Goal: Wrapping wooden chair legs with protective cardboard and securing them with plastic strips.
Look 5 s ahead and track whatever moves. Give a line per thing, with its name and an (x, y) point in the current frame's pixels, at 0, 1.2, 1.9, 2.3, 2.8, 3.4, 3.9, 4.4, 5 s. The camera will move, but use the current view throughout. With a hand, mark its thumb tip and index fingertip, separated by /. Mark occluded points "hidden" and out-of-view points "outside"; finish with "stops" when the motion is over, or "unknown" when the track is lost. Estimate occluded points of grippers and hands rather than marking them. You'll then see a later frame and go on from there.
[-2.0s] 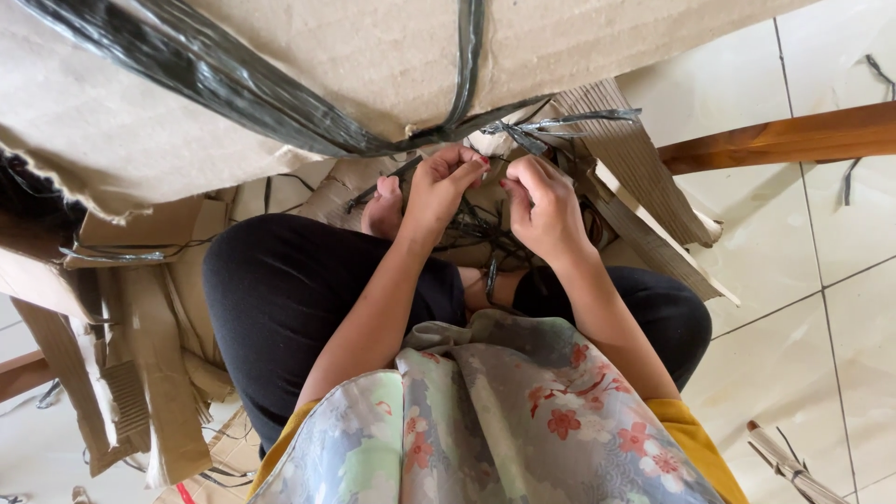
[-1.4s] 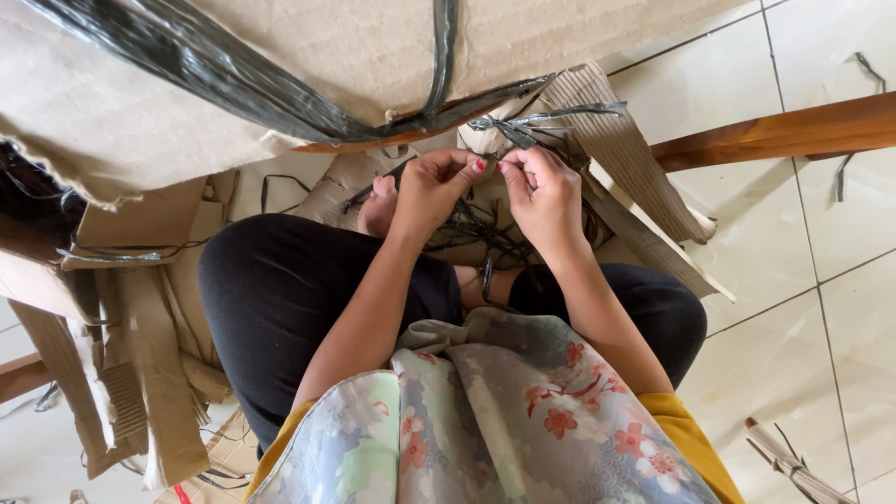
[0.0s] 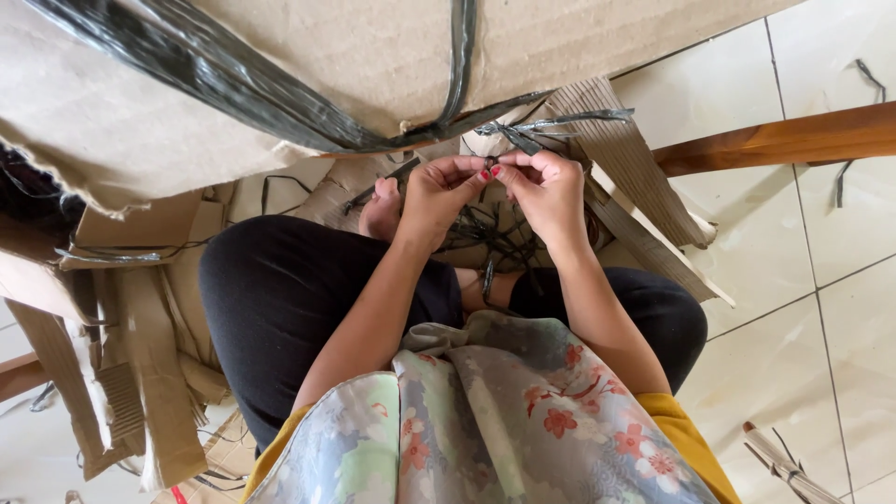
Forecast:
short dark grey plastic strip: (491, 162) (493, 161) (495, 161) (498, 160) (496, 158) (499, 159) (489, 142) stops
left hand: (492, 174)/(487, 161) (491, 169)/(488, 168) (488, 173)/(485, 167) (493, 172)/(499, 164) (492, 168)/(492, 161) (476, 167)/(480, 162) (545, 330)/(571, 316) outside/(680, 503) (592, 503)/outside
right hand: (496, 168)/(499, 161) (498, 172)/(500, 163) (503, 170)/(508, 162) (505, 172)/(511, 162) (503, 168)/(506, 161) (526, 155)/(518, 157) (516, 179)/(522, 162) (454, 208)/(452, 195) (450, 204)/(454, 196)

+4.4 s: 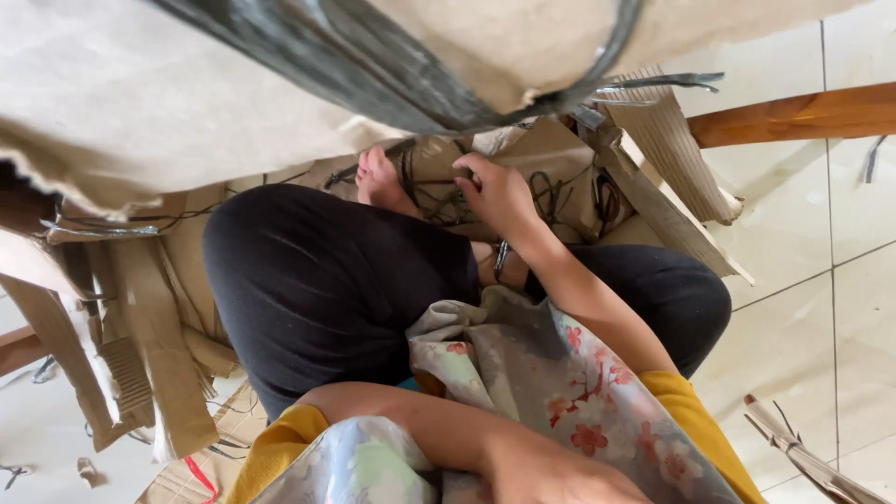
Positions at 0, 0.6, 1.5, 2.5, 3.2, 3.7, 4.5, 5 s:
long dark grey plastic strip: (463, 174) (456, 170) (508, 188) (465, 146) (532, 160) (552, 158) (507, 140) (509, 113)
left hand: outside (611, 502)/outside (518, 182)/(513, 157) (403, 112)/(431, 127) (532, 192)/(528, 147) (499, 185)/(505, 200) (461, 174)/(433, 124) (487, 136)/(462, 93)
right hand: (459, 183)/(457, 169) (455, 179)/(459, 171) (514, 182)/(514, 176) (534, 221)/(542, 162) (548, 131)/(522, 142) (629, 93)/(582, 103) (575, 146)/(575, 162) (545, 101)/(540, 95)

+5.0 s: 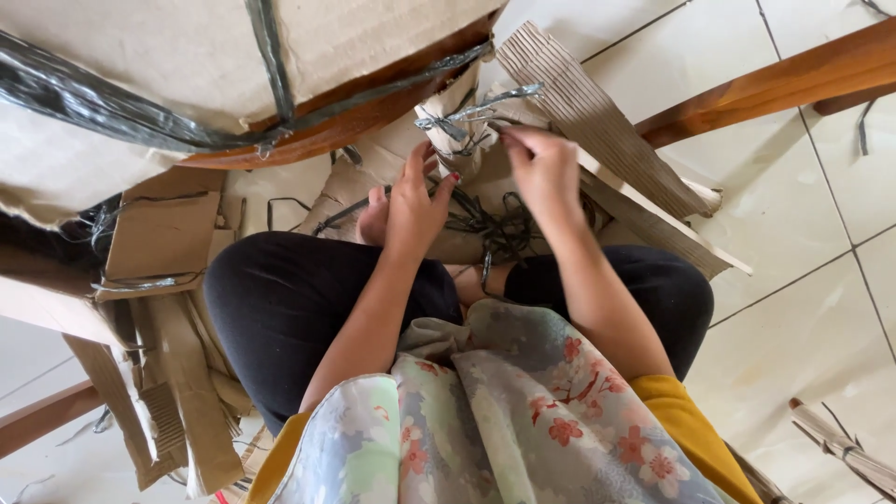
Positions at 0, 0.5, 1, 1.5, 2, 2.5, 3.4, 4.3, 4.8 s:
long dark grey plastic strip: (473, 154) (467, 206) (465, 207) (454, 197) (442, 182) (434, 172) (446, 197) (454, 201) (459, 204)
left hand: (456, 177)/(429, 143) (472, 182)/(441, 149) (465, 172)/(435, 146) (459, 160)/(423, 131) (431, 162)/(425, 127) (415, 149)/(423, 149) (436, 213)/(442, 213) (451, 173)/(464, 171) (428, 163)/(431, 167)
right hand: (504, 139)/(497, 135) (460, 181)/(471, 168) (459, 167)/(458, 162) (445, 153)/(447, 149) (422, 166)/(443, 135) (426, 160)/(455, 119) (469, 170)/(466, 170) (471, 216)/(468, 220) (525, 202)/(534, 203)

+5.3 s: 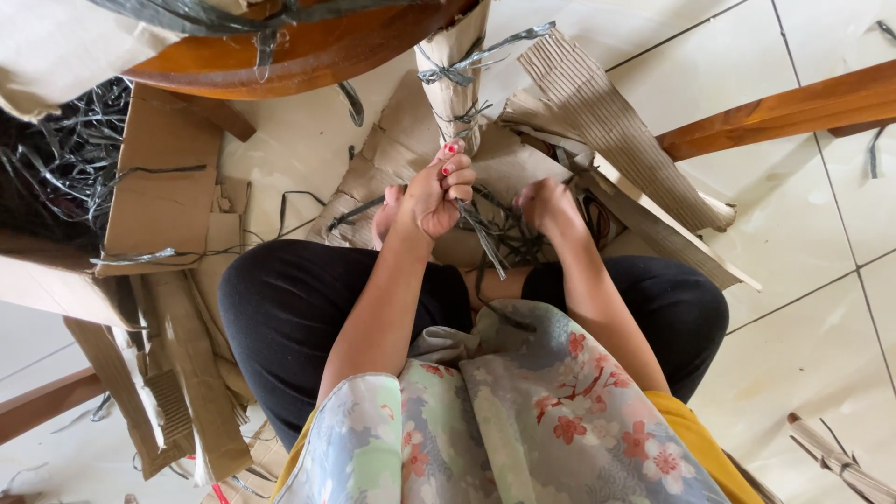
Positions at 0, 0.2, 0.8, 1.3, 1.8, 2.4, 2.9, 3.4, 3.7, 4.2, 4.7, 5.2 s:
long dark grey plastic strip: (469, 213) (470, 213) (485, 201) (468, 174) (467, 167) (462, 179) (477, 169) (474, 167) (479, 163) (468, 170) (474, 177) (473, 169)
left hand: (459, 153)/(447, 148) (459, 150)/(447, 147) (465, 152)/(466, 160) (460, 156)/(470, 172) (472, 187)/(476, 204) (494, 224)/(487, 221) (469, 171)/(471, 161) (474, 184)/(478, 178) (463, 157)/(476, 153) (417, 186)/(432, 194) (473, 184)/(486, 190) (462, 170)/(474, 184)
right hand: (522, 199)/(519, 198) (510, 227)/(506, 177) (569, 175)/(562, 211) (516, 214)/(515, 204) (476, 146)/(473, 149) (468, 174)/(471, 173) (488, 182)/(489, 172) (476, 167)/(478, 161) (481, 176)/(484, 166) (499, 176)/(494, 170) (515, 145)/(517, 157) (499, 158)/(500, 168)

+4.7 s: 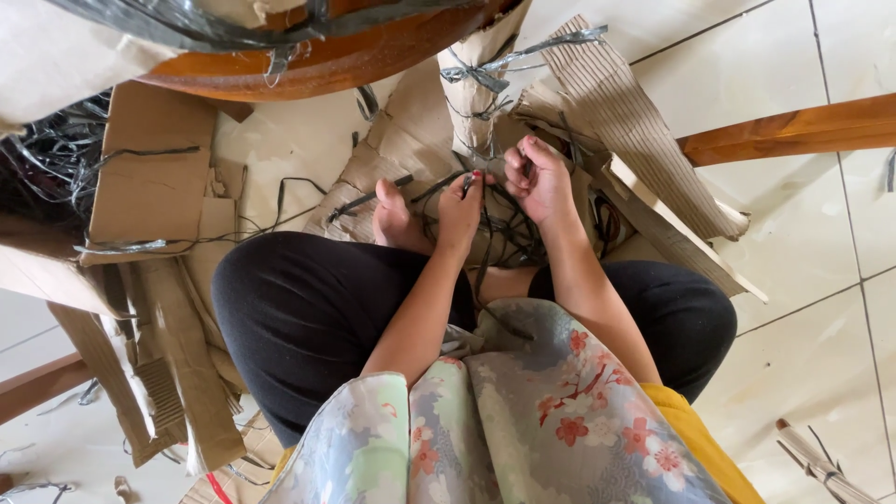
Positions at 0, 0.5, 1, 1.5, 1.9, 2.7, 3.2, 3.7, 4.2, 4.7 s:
long dark grey plastic strip: (479, 168) (479, 160) (475, 158) (473, 162) (470, 155) (471, 157) (465, 165) (460, 167) (466, 160) (467, 170)
left hand: (478, 175)/(490, 182) (468, 161)/(480, 176) (467, 162)/(476, 178) (449, 160)/(458, 157) (434, 152)/(439, 160) (473, 161)/(457, 155) (469, 158)/(461, 159) (476, 161)/(466, 164) (466, 166)/(467, 163) (478, 191)/(460, 176)
right hand: (524, 137)/(526, 150) (506, 149)/(506, 159) (502, 147)/(499, 164) (496, 164)/(514, 182) (504, 138)/(518, 155) (503, 176)/(520, 197) (479, 205)/(494, 221) (474, 196)/(483, 200) (473, 161)/(477, 161) (470, 160)/(476, 155)

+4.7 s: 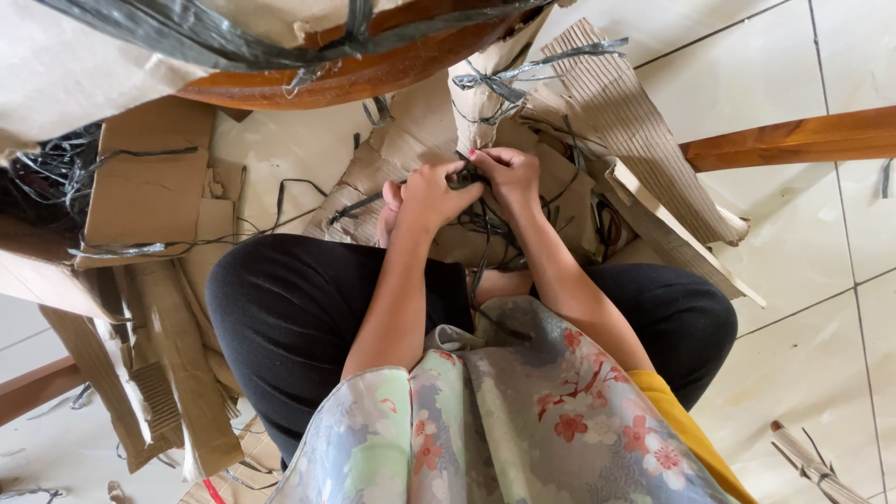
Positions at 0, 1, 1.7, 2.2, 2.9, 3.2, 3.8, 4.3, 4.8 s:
left hand: (481, 188)/(462, 173) (467, 163)/(468, 156) (467, 165)/(466, 157) (476, 158)/(465, 158) (471, 162)/(467, 163) (466, 166)/(464, 164) (465, 169)/(462, 164) (467, 168)/(477, 155) (471, 167)/(472, 159)
right hand: (473, 157)/(478, 153) (480, 164)/(483, 160) (463, 170)/(462, 171) (472, 179)/(483, 170) (484, 161)/(482, 155) (480, 161)/(484, 155) (484, 158)/(489, 149) stops

